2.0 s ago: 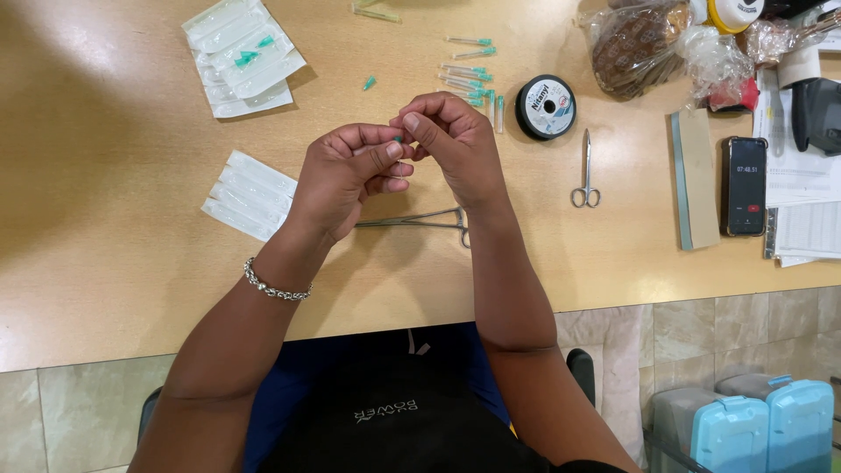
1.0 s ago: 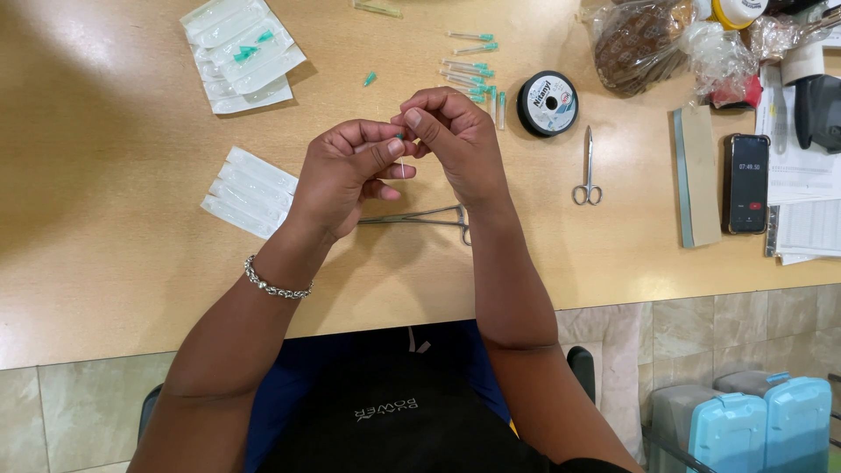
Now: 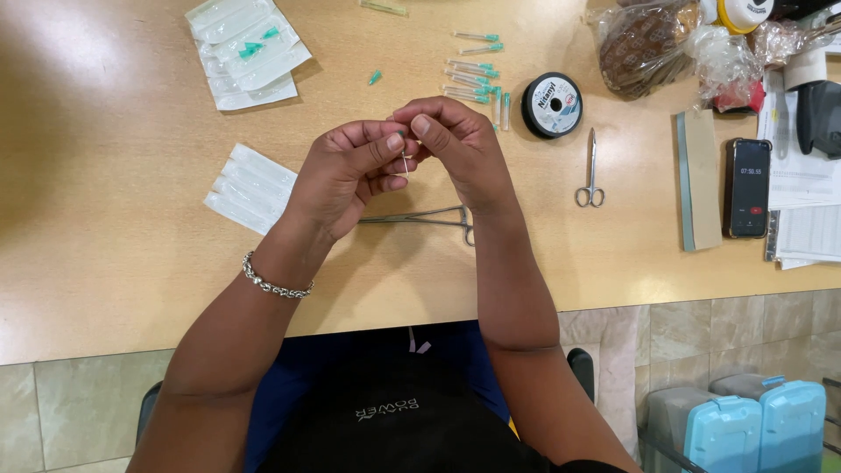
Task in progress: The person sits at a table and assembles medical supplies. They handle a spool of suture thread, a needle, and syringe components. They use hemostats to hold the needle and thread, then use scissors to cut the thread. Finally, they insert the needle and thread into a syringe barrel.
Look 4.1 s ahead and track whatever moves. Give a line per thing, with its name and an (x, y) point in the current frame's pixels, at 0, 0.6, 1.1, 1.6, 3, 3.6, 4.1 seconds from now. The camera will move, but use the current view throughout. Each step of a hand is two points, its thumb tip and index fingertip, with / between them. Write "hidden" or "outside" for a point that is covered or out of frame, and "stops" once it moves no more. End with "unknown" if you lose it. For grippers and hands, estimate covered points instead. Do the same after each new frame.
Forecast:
needle with green hub: (403, 148) (404, 150) (411, 150) (416, 154) (414, 153) (389, 134) (407, 147)
left hand: (402, 138)/(404, 133) (402, 137)/(407, 134) (412, 148)/(416, 143) (417, 154)/(421, 148) (414, 154)/(418, 149) (387, 131)/(394, 123) (408, 145)/(412, 141)

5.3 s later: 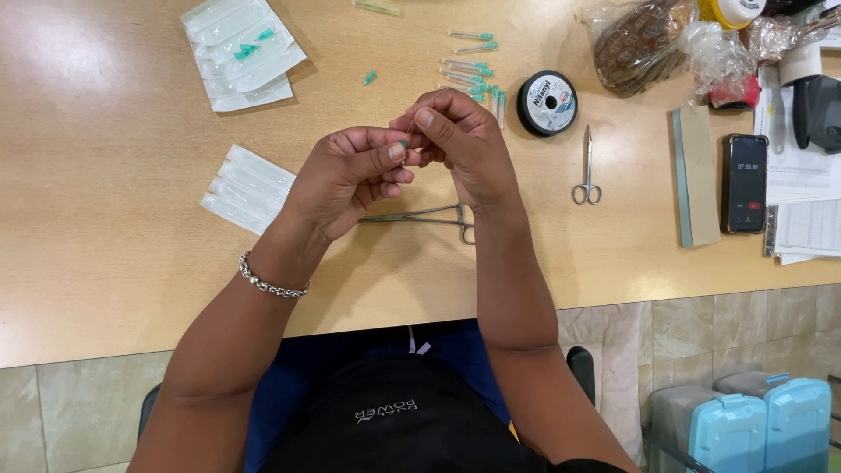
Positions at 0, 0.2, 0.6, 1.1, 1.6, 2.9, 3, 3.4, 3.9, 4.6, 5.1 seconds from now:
needle with green hub: (403, 147) (383, 131) (297, 83) (326, 82) stops
steel hemostat forceps: (411, 215) (411, 215) (416, 218) (432, 224) (407, 221) (361, 166) stops
left hand: (404, 148)/(409, 142) (377, 128)/(382, 119) (288, 75)/(285, 64) (312, 76)/(309, 72) (320, 83)/(317, 78) (328, 84)/(329, 74) (327, 85)/(332, 76) (326, 83)/(335, 82) stops
right hand: (418, 109)/(412, 111) (420, 127)/(411, 118) (476, 235)/(454, 205) (486, 255)/(483, 229) (377, 315)/(392, 263) (346, 247)/(364, 230) (345, 246)/(365, 229) (349, 243)/(371, 226) (358, 256)/(374, 234) (358, 247)/(379, 231) (356, 243)/(376, 230)

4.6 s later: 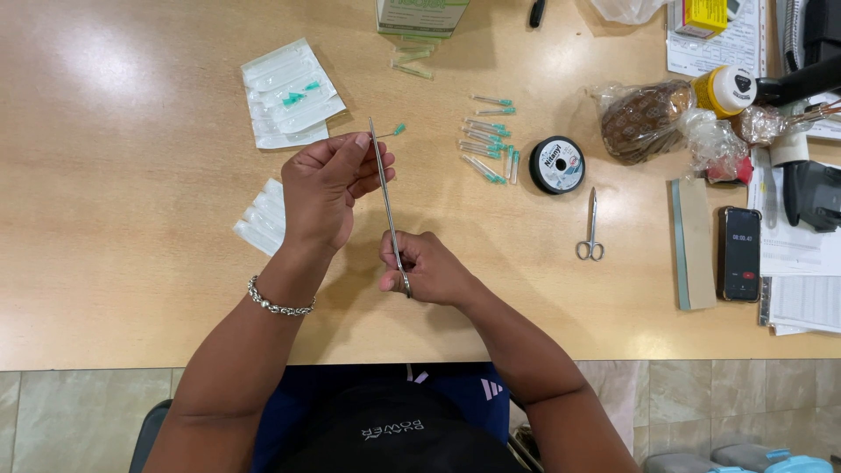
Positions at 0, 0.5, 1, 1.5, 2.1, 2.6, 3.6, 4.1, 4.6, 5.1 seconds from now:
needle with green hub: (371, 137) (370, 136) (370, 138) (372, 136) (367, 138) (369, 139) (370, 130) (376, 136) (406, 166) (425, 183)
steel hemostat forceps: (388, 208) (387, 207) (388, 207) (388, 204) (387, 205) (389, 205) (404, 212) (427, 282) (413, 277) (413, 277)
left hand: (365, 137)/(372, 139) (364, 136)/(370, 138) (365, 137)/(370, 139) (366, 136)/(373, 139) (362, 137)/(366, 141) (365, 136)/(372, 140) (361, 132)/(374, 131) (365, 137)/(379, 136) (395, 165)/(406, 166) (415, 180)/(422, 187)
right hand: (376, 284)/(395, 270) (374, 280)/(393, 269) (379, 285)/(394, 272) (376, 278)/(396, 269) (383, 283)/(397, 276) (367, 272)/(394, 263) (381, 301)/(415, 261) (459, 318)/(468, 278) (462, 291)/(465, 248) (515, 66)/(513, 50)

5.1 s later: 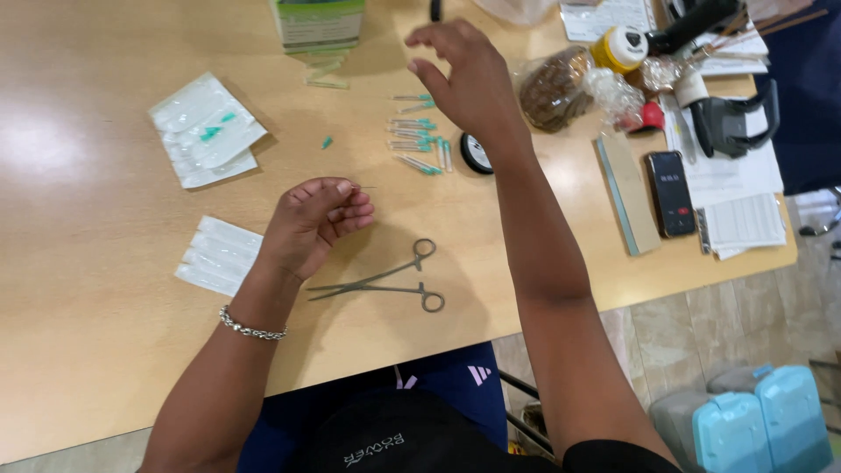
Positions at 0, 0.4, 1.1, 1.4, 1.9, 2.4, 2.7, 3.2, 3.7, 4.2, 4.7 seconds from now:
green and white Neojet box: (319, 24) (309, 6) (308, 6) outside (371, 11) (375, 14) (376, 13) outside (373, 42) stops
right hand: (413, 60)/(408, 46) (340, 12)/(340, 1) outside outside outside outside (451, 1)/outside (449, 0)/outside (414, 46)/(407, 29) (358, 180)/(354, 167) (366, 193)/(369, 182)

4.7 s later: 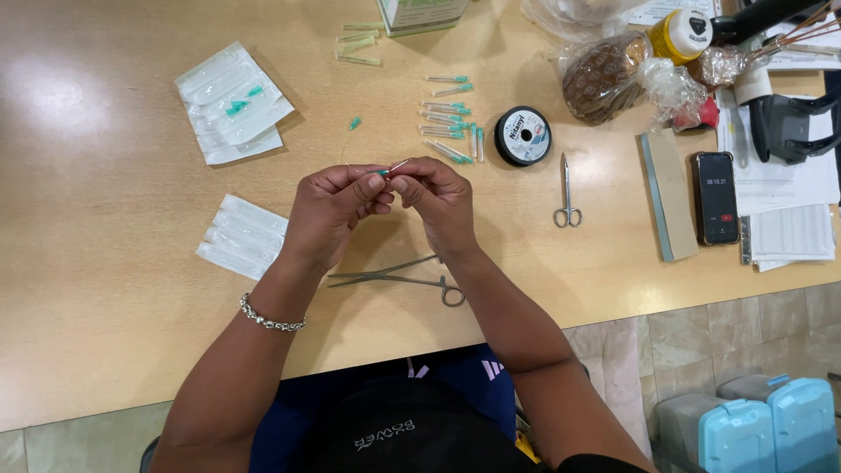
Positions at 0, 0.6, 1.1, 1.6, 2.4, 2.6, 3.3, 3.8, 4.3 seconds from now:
needle with green hub: (385, 172) (387, 180) (388, 182) (392, 184) (395, 182) (395, 182) (395, 182) (381, 174) outside
left hand: (382, 177)/(387, 173) (392, 189)/(391, 176) (393, 192)/(391, 180) (399, 192)/(396, 184) (393, 186)/(394, 189) (390, 184)/(393, 189) (393, 188)/(395, 189) (374, 175)/(375, 178) outside
right hand: (395, 181)/(398, 170) (398, 182)/(400, 172) (401, 180)/(401, 175) (405, 181)/(404, 179) (399, 183)/(399, 179) (399, 183)/(398, 178) (401, 182)/(401, 179) (465, 147)/(458, 150) (673, 143)/(681, 123)

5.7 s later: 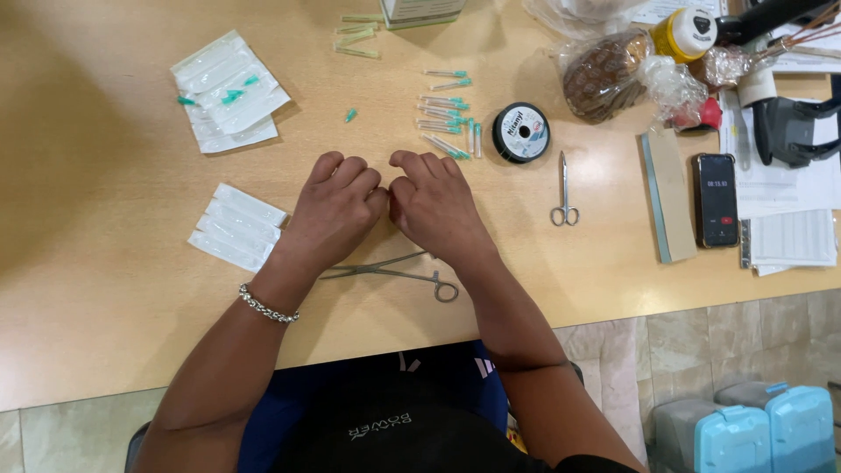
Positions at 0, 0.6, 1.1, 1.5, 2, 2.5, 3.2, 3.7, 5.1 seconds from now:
pair of capped green needles: (474, 138) (474, 138) (474, 138) (474, 138) (474, 138) (474, 136) (484, 133) (429, 193) (421, 198)
left hand: (380, 195)/(372, 197) (378, 205)/(371, 198) (358, 172)/(354, 163) (362, 173)/(356, 165) (369, 179)/(368, 175) (373, 180)/(371, 176) (376, 184)/(375, 180) (374, 184)/(371, 176) (374, 181)/(371, 172)
right hand: (391, 198)/(407, 195) (391, 201)/(402, 194) (357, 235)/(369, 226) (364, 243)/(375, 238) (490, 128)/(495, 126) (479, 143)/(484, 138) (489, 141)/(487, 125) (443, 191)/(437, 179) (435, 203)/(436, 206)

